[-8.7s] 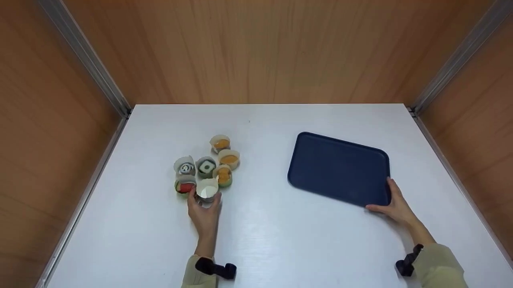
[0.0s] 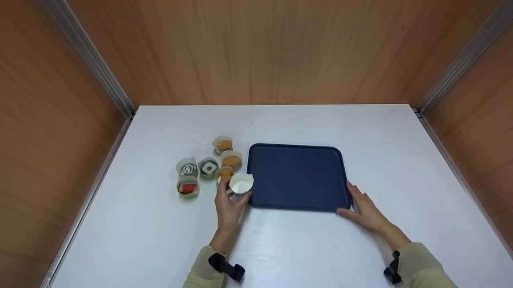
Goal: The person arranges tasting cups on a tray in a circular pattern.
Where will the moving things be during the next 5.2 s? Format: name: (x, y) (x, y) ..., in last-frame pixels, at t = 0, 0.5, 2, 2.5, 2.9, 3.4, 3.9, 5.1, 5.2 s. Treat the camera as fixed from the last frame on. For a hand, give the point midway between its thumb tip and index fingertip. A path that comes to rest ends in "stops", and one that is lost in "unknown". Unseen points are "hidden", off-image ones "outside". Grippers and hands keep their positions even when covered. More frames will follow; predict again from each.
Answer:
tasting cup with white contents: (241, 184) (260, 181) (306, 190) (315, 192) (318, 193) stops
left hand: (238, 185) (257, 181) (302, 190) (311, 192) (313, 193) (314, 194) (311, 195) (279, 194) (275, 194)

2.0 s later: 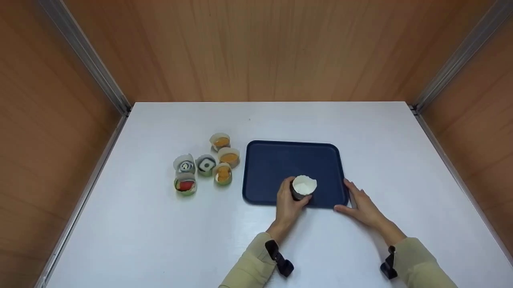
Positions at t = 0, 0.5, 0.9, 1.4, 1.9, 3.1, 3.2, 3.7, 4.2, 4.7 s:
tasting cup with white contents: (304, 187) (312, 189) (315, 189) stops
left hand: (300, 187) (309, 189) (311, 189) (312, 191) (309, 191) (277, 191) (273, 191) (251, 190) (237, 186) (225, 182)

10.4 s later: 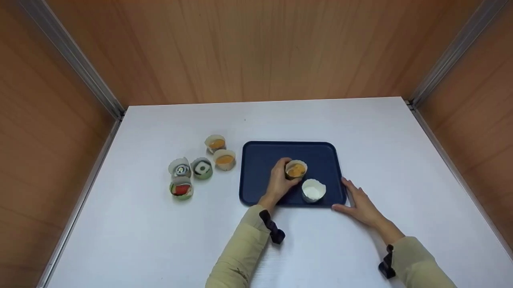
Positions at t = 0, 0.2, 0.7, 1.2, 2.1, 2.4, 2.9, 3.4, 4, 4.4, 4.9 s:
green tasting cup with orange pieces: (296, 170) (298, 169) (305, 168) (307, 169) (314, 171) stops
left hand: (293, 169) (295, 168) (301, 167) (304, 168) (308, 169) (308, 168) (304, 168) (289, 170) (261, 170) (245, 169) (230, 166)

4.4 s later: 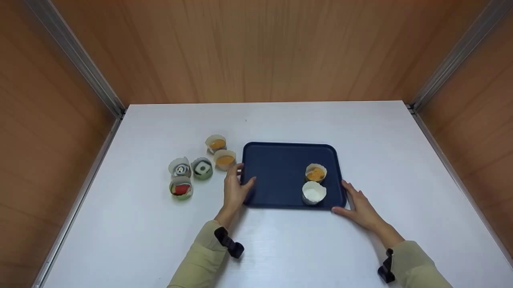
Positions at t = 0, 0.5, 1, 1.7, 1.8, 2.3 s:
left hand: (245, 170) (230, 167) (225, 162) (223, 157) stops

